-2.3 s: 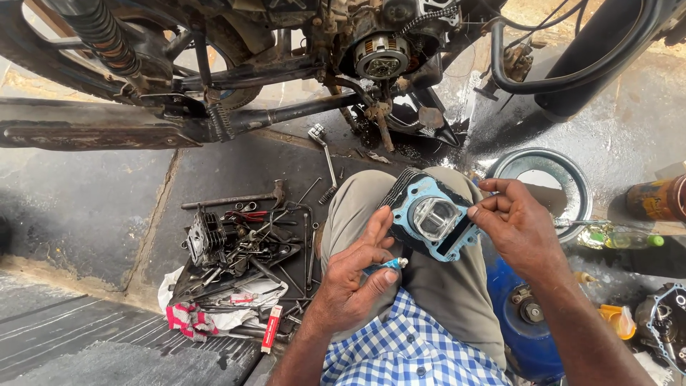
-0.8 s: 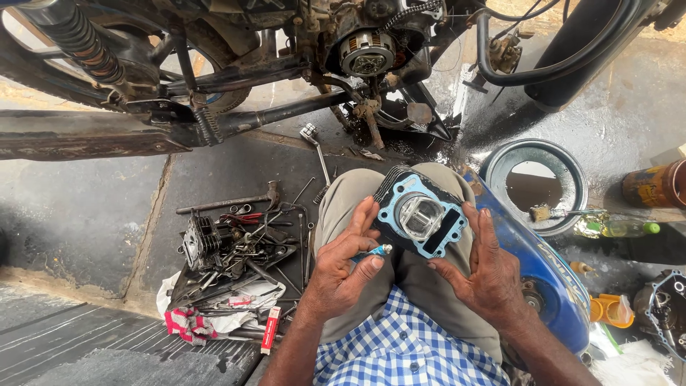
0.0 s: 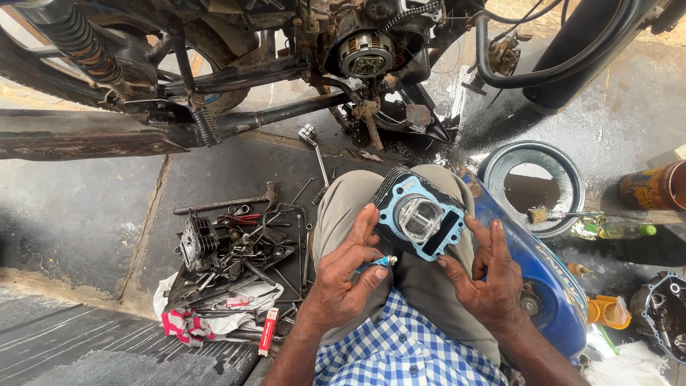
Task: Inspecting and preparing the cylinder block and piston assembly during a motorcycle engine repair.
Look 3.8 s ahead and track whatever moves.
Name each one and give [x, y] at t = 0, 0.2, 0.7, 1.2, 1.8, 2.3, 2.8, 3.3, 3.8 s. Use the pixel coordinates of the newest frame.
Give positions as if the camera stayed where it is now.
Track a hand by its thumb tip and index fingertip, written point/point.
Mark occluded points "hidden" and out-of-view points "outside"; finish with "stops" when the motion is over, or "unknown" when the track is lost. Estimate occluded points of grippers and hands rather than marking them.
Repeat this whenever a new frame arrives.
small blue sealant tube: [379, 263] [379, 260] [365, 261] [403, 303] [399, 300] [390, 297] [390, 301] [408, 300] [413, 293]
small black tube cap: hidden hidden hidden [439, 285] [429, 294] [416, 288] hidden hidden hidden
left hand: [385, 269]/[382, 263] [383, 266]/[381, 261] [374, 269]/[375, 258] [406, 315]/[401, 297] [403, 311]/[397, 302] [395, 309]/[393, 297] [397, 311]/[396, 299] [409, 313]/[408, 300] [415, 307]/[415, 293]
right hand: [444, 262]/[496, 220] [441, 260]/[489, 221] [501, 292]/[500, 233] [449, 298]/[467, 236] [436, 306]/[442, 253] [428, 293]/[417, 279] [417, 313]/[411, 291] [422, 320]/[430, 289] [425, 304]/[432, 280]

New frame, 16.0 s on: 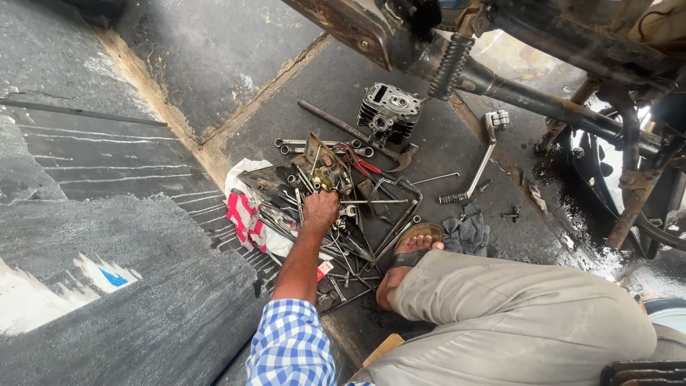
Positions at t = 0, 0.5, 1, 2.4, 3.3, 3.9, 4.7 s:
left hand: [331, 205]/[329, 206] [313, 190]/[310, 195] outside outside outside outside/[649, 380] outside/[646, 379]

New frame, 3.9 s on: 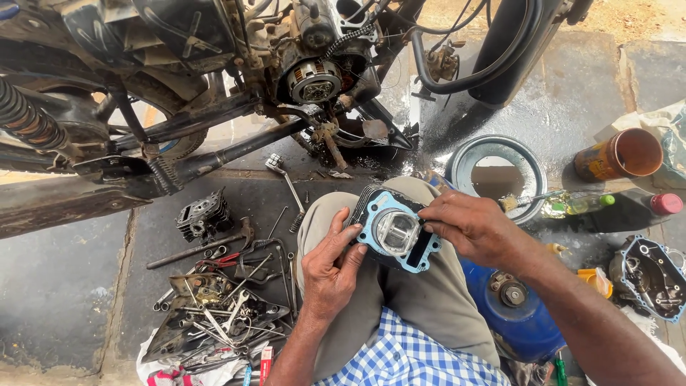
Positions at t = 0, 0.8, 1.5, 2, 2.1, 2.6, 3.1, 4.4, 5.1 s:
left hand: [364, 247]/[360, 228] [358, 250]/[354, 230] [361, 254]/[356, 233] [402, 262]/[359, 219] [403, 259]/[361, 218] [403, 257]/[362, 217] [404, 257]/[363, 217] [403, 256]/[361, 217] [299, 282]/[340, 256]
right hand: [432, 231]/[421, 213] [423, 241]/[414, 223] [427, 246]/[416, 225] [421, 243]/[417, 223] [420, 242]/[416, 222] [420, 240]/[418, 221] [426, 231]/[421, 224] [425, 226]/[419, 220] [359, 323]/[338, 302]

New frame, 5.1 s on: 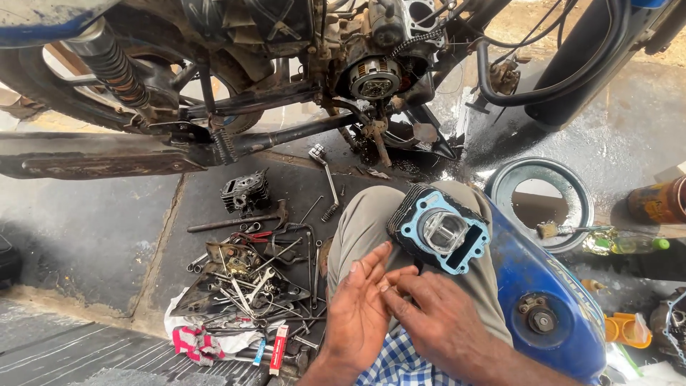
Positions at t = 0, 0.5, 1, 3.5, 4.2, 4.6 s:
black finned cylinder block with blue gasket and piston: [441, 229] [441, 229] [436, 225] [472, 249] [456, 221] [452, 218]
small metal dowel pin: hidden hidden [455, 208] hidden [463, 253] hidden
left hand: [348, 263]/[385, 248] [365, 274]/[389, 247] [408, 239]/[405, 219] [451, 275]/[428, 223] [449, 256]/[426, 210] [444, 251]/[424, 209]
right hand: [399, 312]/[384, 288] [403, 305]/[392, 288] [464, 219]/[456, 202] unknown

